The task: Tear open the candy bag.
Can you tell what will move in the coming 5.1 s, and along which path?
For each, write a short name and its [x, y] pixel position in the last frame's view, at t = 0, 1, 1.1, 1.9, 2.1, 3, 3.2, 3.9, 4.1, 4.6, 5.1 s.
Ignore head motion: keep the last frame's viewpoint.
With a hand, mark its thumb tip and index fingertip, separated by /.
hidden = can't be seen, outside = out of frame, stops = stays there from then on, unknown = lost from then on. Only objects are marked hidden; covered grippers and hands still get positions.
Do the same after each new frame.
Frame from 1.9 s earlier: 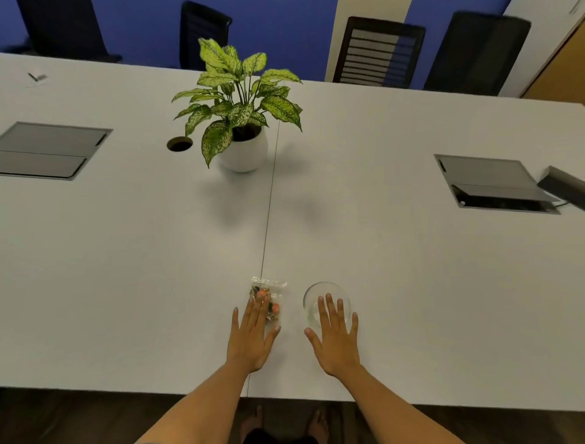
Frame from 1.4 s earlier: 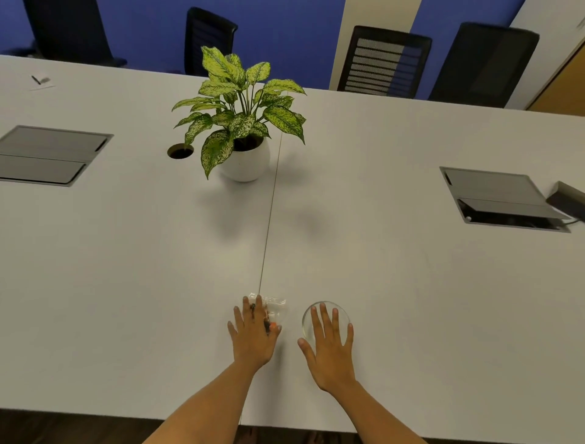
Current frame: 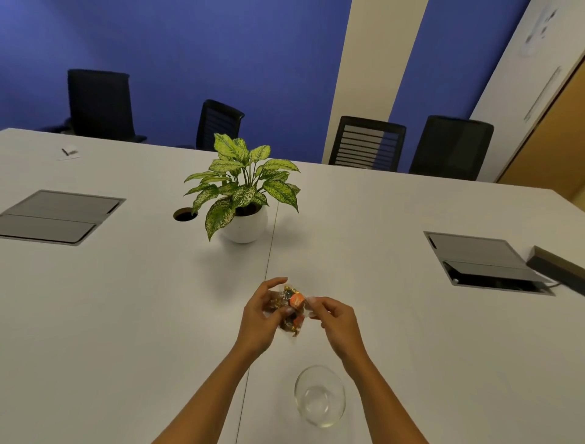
clear plastic candy bag: [291, 309] [309, 321] [306, 321] [298, 323] [295, 326] [300, 317] [301, 318] [300, 321] [299, 323] [304, 321] [311, 336]
bunch of orange and gold wrapped candies: [291, 310] [311, 332] [309, 334] [299, 337] [293, 339] [298, 335] [300, 335] [299, 336] [298, 336] [303, 334] [308, 349]
left hand: [290, 307]/[287, 280] [312, 274]/[304, 296] [312, 278]/[302, 296] [303, 290]/[300, 295] [305, 290]/[301, 297] [301, 289]/[311, 299] [302, 289]/[314, 300] [298, 285]/[312, 300] [300, 283]/[314, 294] [295, 291]/[311, 306] [315, 294]/[317, 315]
right hand: [310, 296]/[304, 300] [306, 295]/[304, 294] [305, 300]/[301, 296] [298, 310]/[302, 293] [296, 310]/[301, 293] [309, 300]/[304, 294] [312, 299]/[306, 292] [308, 305]/[303, 295] [305, 300]/[304, 301] [312, 305]/[306, 310] [317, 307]/[311, 315]

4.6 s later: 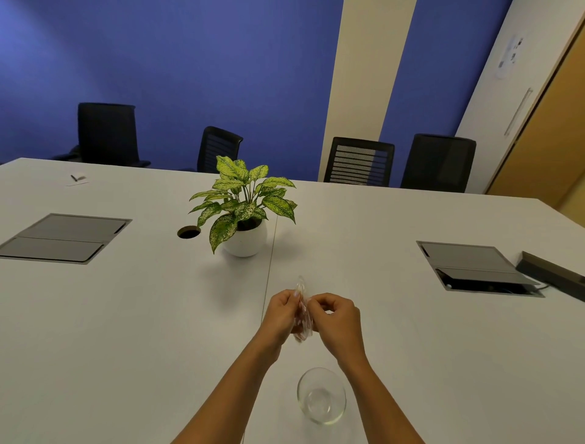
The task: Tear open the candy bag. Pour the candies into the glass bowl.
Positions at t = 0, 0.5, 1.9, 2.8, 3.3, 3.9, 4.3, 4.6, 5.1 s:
clear plastic candy bag: [303, 315] [309, 327] [316, 309] [303, 339] [304, 377] [314, 381] stops
bunch of orange and gold wrapped candies: [302, 326] [307, 338] [317, 309] [293, 342] [297, 381] [309, 387] [315, 393] [317, 399] [317, 401]
left hand: [294, 289]/[309, 302] [311, 289]/[314, 310] [296, 280]/[296, 302] [299, 330]/[305, 337] [305, 368]/[302, 364] [314, 367]/[313, 366] [313, 364]/[311, 362] stops
right hand: [309, 299]/[304, 304] [314, 301]/[309, 308] [333, 291]/[330, 299] [331, 311]/[326, 313] [325, 365]/[326, 367] [334, 374]/[334, 376] [336, 374]/[335, 377] [335, 375]/[334, 379] [336, 382]/[334, 385]

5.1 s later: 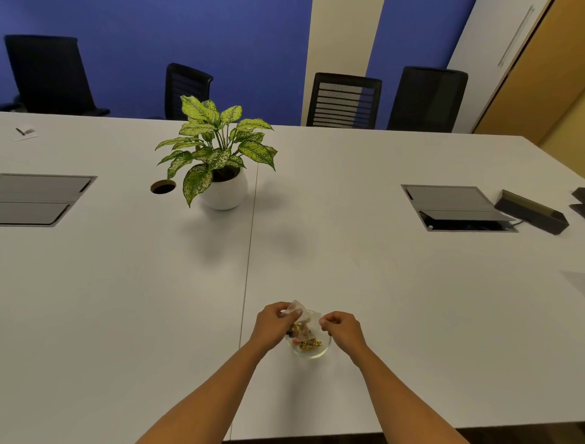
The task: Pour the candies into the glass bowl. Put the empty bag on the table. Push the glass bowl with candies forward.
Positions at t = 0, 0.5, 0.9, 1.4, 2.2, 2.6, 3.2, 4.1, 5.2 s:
clear plastic candy bag: [303, 322] [304, 321] [303, 319] [307, 311] [302, 308] [298, 301] [272, 285] [244, 339] [244, 339]
left hand: [299, 309]/[295, 305] [297, 309]/[295, 309] [299, 309]/[295, 307] [308, 304]/[297, 299] [295, 292]/[296, 296] [284, 286]/[289, 289] [247, 291]/[255, 290] [242, 359]/[218, 357] [301, 351]/[295, 310]
right hand: [321, 322]/[319, 325] [321, 318]/[321, 322] [320, 319]/[319, 323] [324, 317]/[322, 318] [316, 314]/[314, 317] [317, 299]/[315, 302] [289, 290]/[285, 291] [289, 326]/[286, 314] [317, 331]/[325, 316]

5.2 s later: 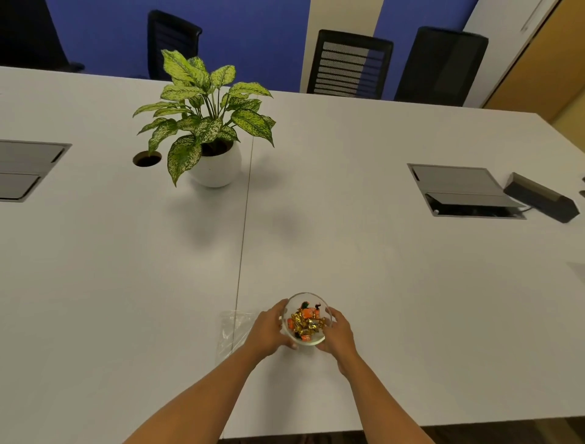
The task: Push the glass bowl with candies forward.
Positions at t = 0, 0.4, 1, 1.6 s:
small glass bowl: [306, 319] [315, 262] [332, 180] [312, 160]
bunch of orange and gold wrapped candies: [306, 322] [315, 266] [332, 185] [312, 164]
left hand: [299, 349]/[293, 303] [308, 290]/[300, 248] [331, 201]/[317, 174] [310, 179]/[298, 158]
right hand: [316, 327]/[324, 309] [336, 263]/[338, 252] [345, 175]/[349, 176] [325, 151]/[321, 157]

